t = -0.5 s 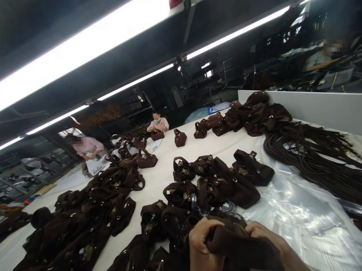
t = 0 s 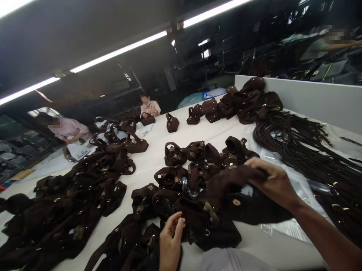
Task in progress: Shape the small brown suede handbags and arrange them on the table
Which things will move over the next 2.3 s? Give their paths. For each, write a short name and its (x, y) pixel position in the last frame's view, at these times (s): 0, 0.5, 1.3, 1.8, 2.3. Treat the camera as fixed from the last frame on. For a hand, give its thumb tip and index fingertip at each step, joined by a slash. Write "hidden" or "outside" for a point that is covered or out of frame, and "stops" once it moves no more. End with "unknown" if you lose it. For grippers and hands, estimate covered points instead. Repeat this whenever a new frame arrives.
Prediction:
small brown suede handbag: (248, 197) (184, 162) (188, 158) stops
small brown suede handbag: (208, 224) (208, 224) (206, 220) (211, 230) (216, 228)
left hand: (182, 217)/(181, 212) (181, 221)/(177, 216) (209, 246)/(206, 220) (207, 251)/(209, 236) (192, 210)/(196, 205)
right hand: (243, 173)/(249, 174) (196, 167)/(194, 161) (226, 203)/(224, 206) (197, 199)/(199, 197) (228, 196)/(230, 200)

